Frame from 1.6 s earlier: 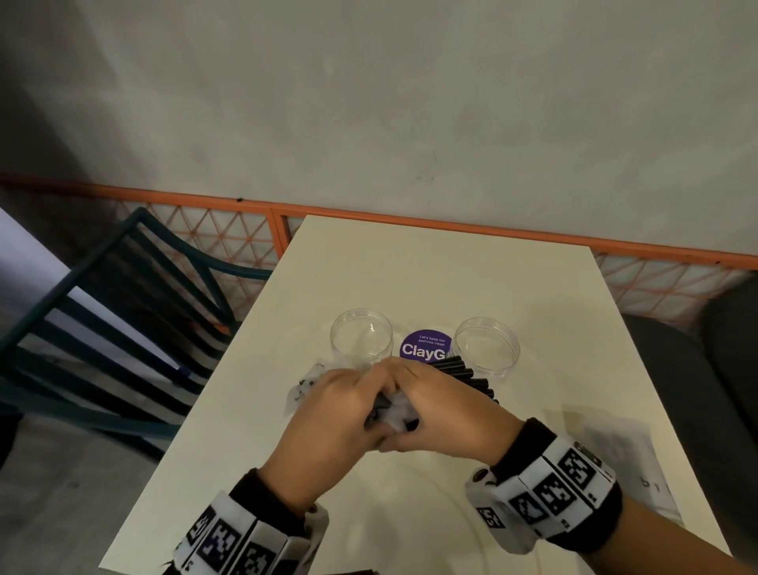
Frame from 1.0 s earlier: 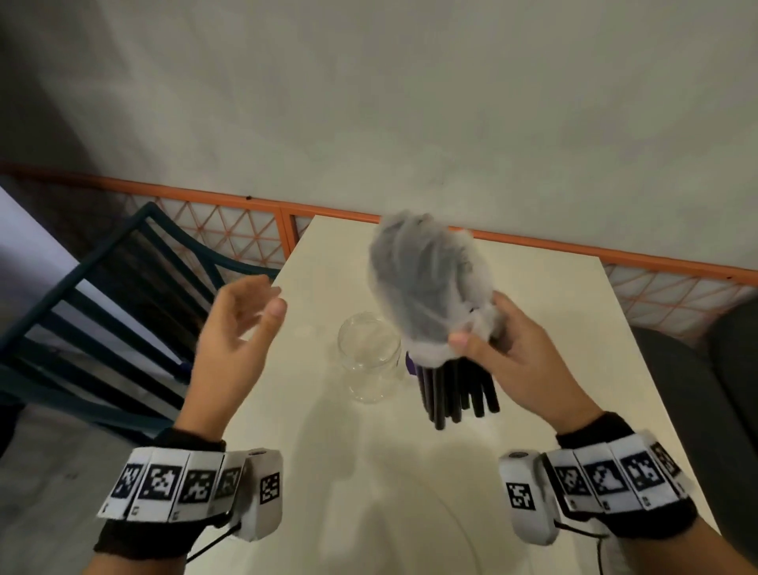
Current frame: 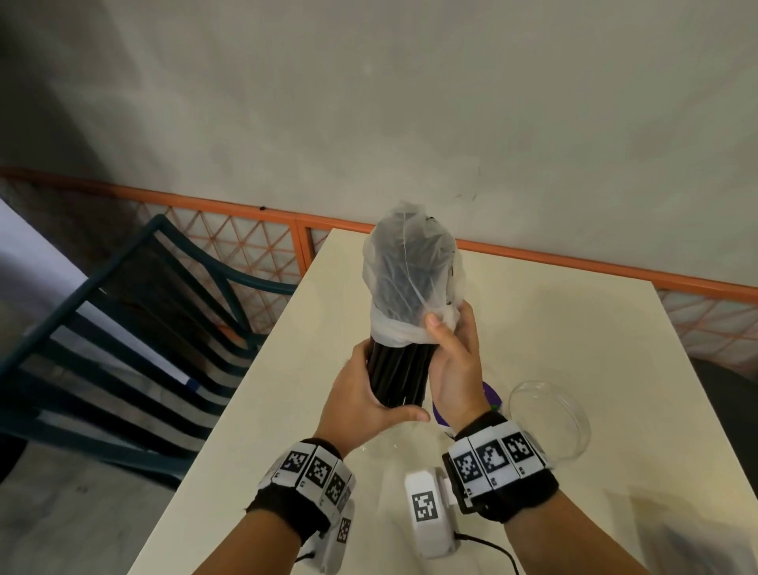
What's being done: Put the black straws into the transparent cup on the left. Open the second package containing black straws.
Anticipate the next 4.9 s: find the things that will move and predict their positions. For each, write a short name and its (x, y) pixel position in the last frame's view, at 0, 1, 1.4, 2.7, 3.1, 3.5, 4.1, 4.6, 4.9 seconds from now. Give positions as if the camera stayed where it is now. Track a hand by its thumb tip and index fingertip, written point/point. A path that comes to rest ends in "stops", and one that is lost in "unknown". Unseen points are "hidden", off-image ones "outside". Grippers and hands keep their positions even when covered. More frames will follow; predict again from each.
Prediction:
bundle of black straws: (406, 320) (430, 340) (425, 350) (414, 395) stops
frosted plastic bag with black lettering: (412, 275) (443, 295) (429, 306) (438, 282) (375, 317) (289, 524) (286, 570) (323, 526) (320, 550)
left hand: (435, 416)/(390, 342) (426, 418)/(399, 344) (442, 440)/(410, 346) (363, 366)/(328, 302) (329, 367)/(290, 346) (216, 498)/(223, 475) outside/(186, 533) (221, 573)/outside outside/(256, 503)
right hand: (425, 319)/(429, 290) (454, 333)/(455, 311) (452, 346)/(453, 321) (515, 333)/(505, 327) (519, 382)/(473, 377) (343, 543)/(356, 431) outside/(349, 503) (418, 558)/(407, 537) outside/(398, 535)

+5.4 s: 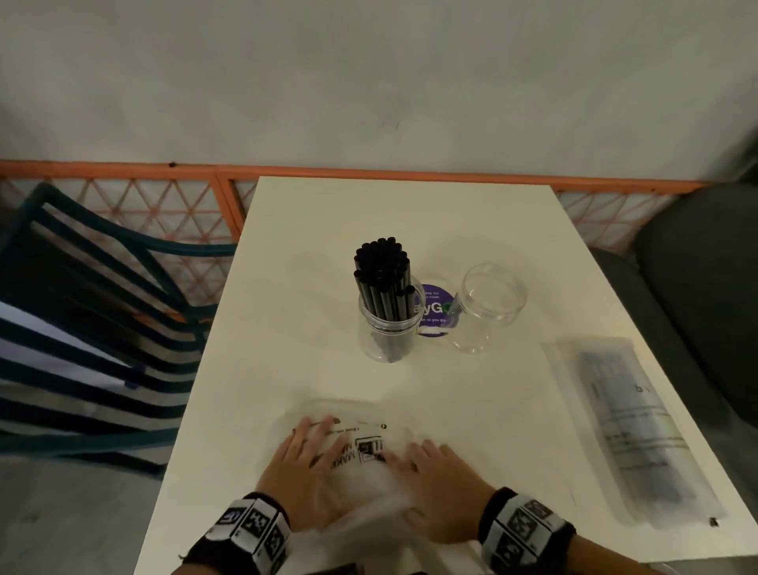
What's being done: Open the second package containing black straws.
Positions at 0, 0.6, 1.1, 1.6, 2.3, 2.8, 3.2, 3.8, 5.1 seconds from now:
frosted plastic bag with black lettering: (358, 468) (349, 466) (389, 468) stops
frosted bag with black zipper: (637, 427) (637, 427) (617, 440) (580, 429) (597, 455) (571, 437) (625, 444) (669, 424) (627, 369)
bundle of black straws: (634, 427) (634, 427) (614, 440) (579, 428) (601, 480) (573, 470) (647, 444) (677, 485) (631, 418)
left hand: (353, 517)/(342, 442) (336, 452)/(335, 407) (557, 421)/(547, 406) (516, 390)/(520, 384) (487, 397)/(494, 387) (468, 380)/(472, 372) (699, 371)/(667, 359) (532, 340)/(531, 341) (538, 297)/(558, 308)
right hand: (396, 507)/(385, 445) (503, 405)/(492, 395) (599, 459)/(621, 439) (609, 478)/(588, 396) (666, 409)/(638, 409) (626, 378)/(630, 375) (654, 367)/(652, 360) outside (678, 302)/(673, 310)

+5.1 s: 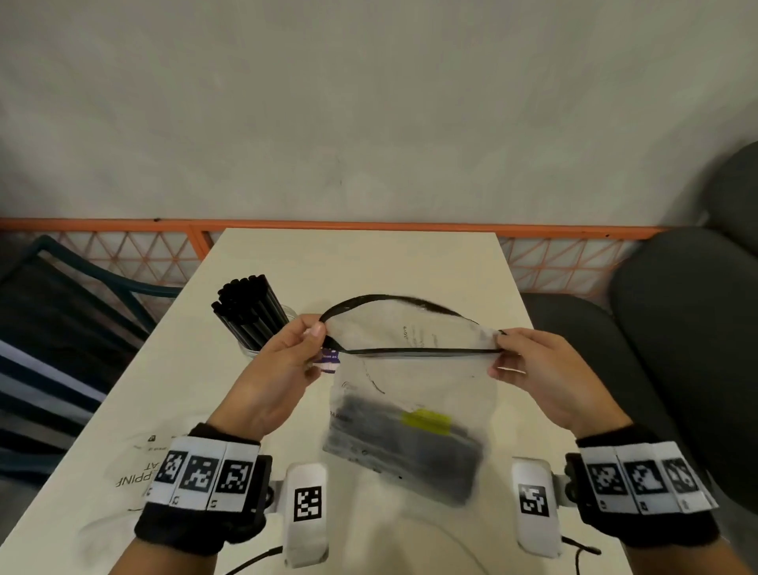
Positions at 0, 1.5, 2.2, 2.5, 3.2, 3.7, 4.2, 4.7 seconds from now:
frosted bag with black zipper: (409, 397) (405, 366) (391, 409) (389, 404) (397, 405) (410, 411) (404, 412) (406, 416)
bundle of black straws: (405, 447) (405, 416) (383, 442) (390, 439) (395, 450) (411, 447) (407, 443) (406, 431)
left hand: (324, 324)/(332, 334) (335, 336)/(349, 349) (316, 333)/(346, 349) (321, 373)/(315, 360) (330, 372)/(349, 369) (350, 375)/(369, 370) (330, 395)/(331, 394) (356, 389)/(387, 388)
right hand: (495, 336)/(483, 343) (481, 331)/(473, 337) (479, 376)/(461, 374) (431, 376)/(446, 373) (458, 375)/(442, 372) (476, 375)/(446, 359) (474, 382)/(465, 375) (453, 404)/(437, 412)

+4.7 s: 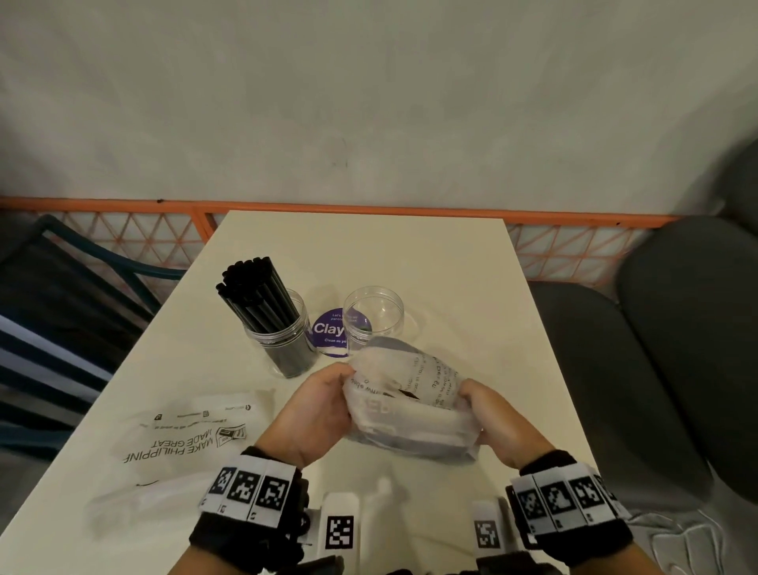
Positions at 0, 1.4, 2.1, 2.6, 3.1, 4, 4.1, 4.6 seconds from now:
frosted bag with black zipper: (411, 401) (412, 400) (414, 427) (403, 402) (391, 394) (401, 416) (400, 418) (396, 425)
bundle of black straws: (411, 415) (414, 407) (412, 444) (401, 401) (390, 395) (401, 417) (400, 423) (396, 427)
left hand: (361, 373)/(393, 372) (333, 396)/(344, 383) (350, 410)/(323, 403) (331, 371)/(352, 377) (313, 363)/(342, 370) (334, 416)/(338, 421) (331, 415)/(341, 413) (332, 415)/(333, 420)
right hand: (458, 390)/(442, 397) (482, 386)/(458, 382) (484, 396)/(475, 399) (477, 373)/(467, 396) (466, 360)/(476, 372) (477, 405)/(465, 390) (481, 412)/(467, 395) (481, 413)/(454, 414)

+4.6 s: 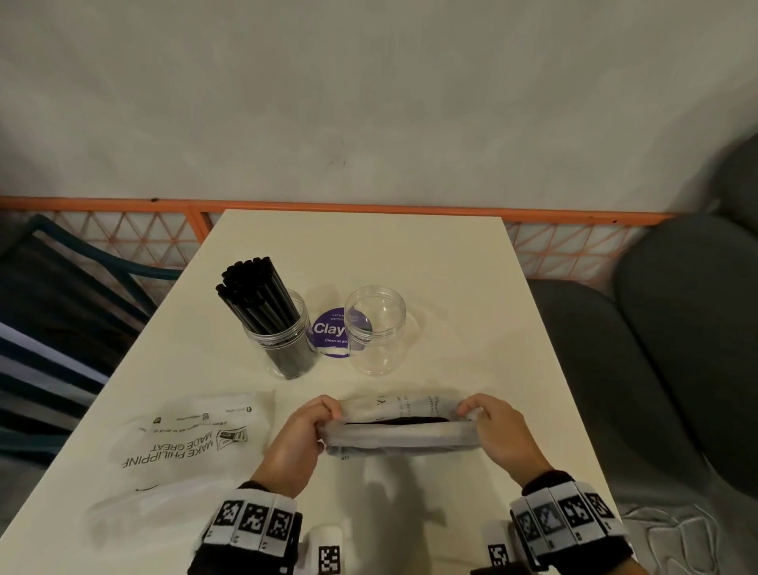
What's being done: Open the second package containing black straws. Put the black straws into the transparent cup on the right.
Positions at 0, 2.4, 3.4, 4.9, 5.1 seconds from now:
bundle of black straws: (400, 428) (421, 402) (435, 397) (427, 389) (419, 390)
left hand: (335, 416)/(337, 421) (351, 372)/(341, 380) (375, 379)/(379, 360) (370, 382)/(366, 368) (356, 390)/(363, 373)
right hand: (484, 413)/(457, 414) (419, 400)/(420, 387) (421, 408)/(419, 372) (406, 415)/(424, 352) (398, 419)/(412, 365)

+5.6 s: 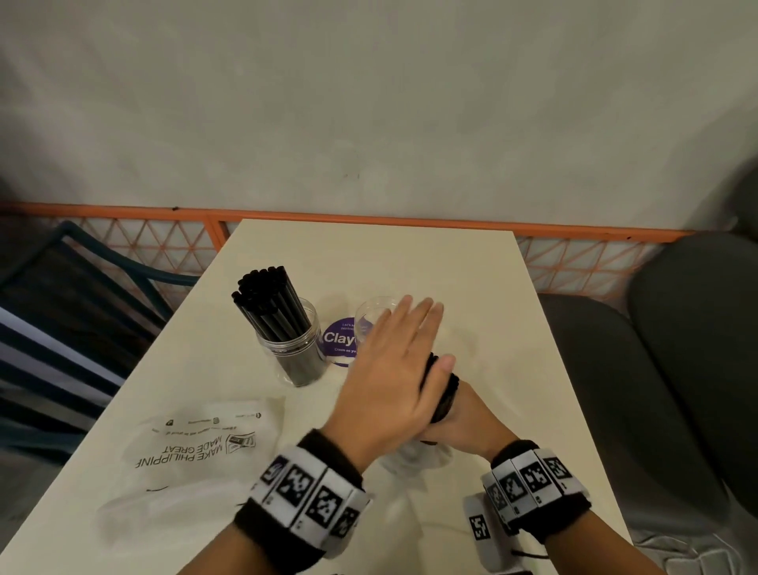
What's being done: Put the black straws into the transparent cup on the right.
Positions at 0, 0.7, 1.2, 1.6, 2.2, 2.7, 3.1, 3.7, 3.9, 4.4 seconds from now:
frosted bag with black zipper: (412, 454) (400, 446) (406, 450) (405, 455) (397, 438) (393, 436) (390, 412) (411, 422) (412, 436) (407, 433)
bundle of black straws: (436, 397) (406, 383) (427, 395) (431, 397) (409, 392) (407, 394) (393, 372) (406, 379) (402, 393) (390, 390)
left hand: (448, 358)/(438, 308) (454, 391)/(465, 364) (433, 349)/(436, 335) (443, 377)/(456, 367) (398, 419)/(382, 338) (367, 424)/(369, 359) (344, 374)/(340, 354) (393, 460)/(397, 362) (360, 438)/(409, 377) (379, 428)/(398, 369)
right hand: (400, 426)/(402, 380) (407, 403)/(392, 387) (392, 432)/(399, 377) (398, 427)/(394, 394) (393, 449)/(408, 366) (420, 458)/(403, 414) (433, 402)/(417, 406) (436, 396)/(434, 400) (433, 409)/(433, 410) (430, 403)/(427, 411)

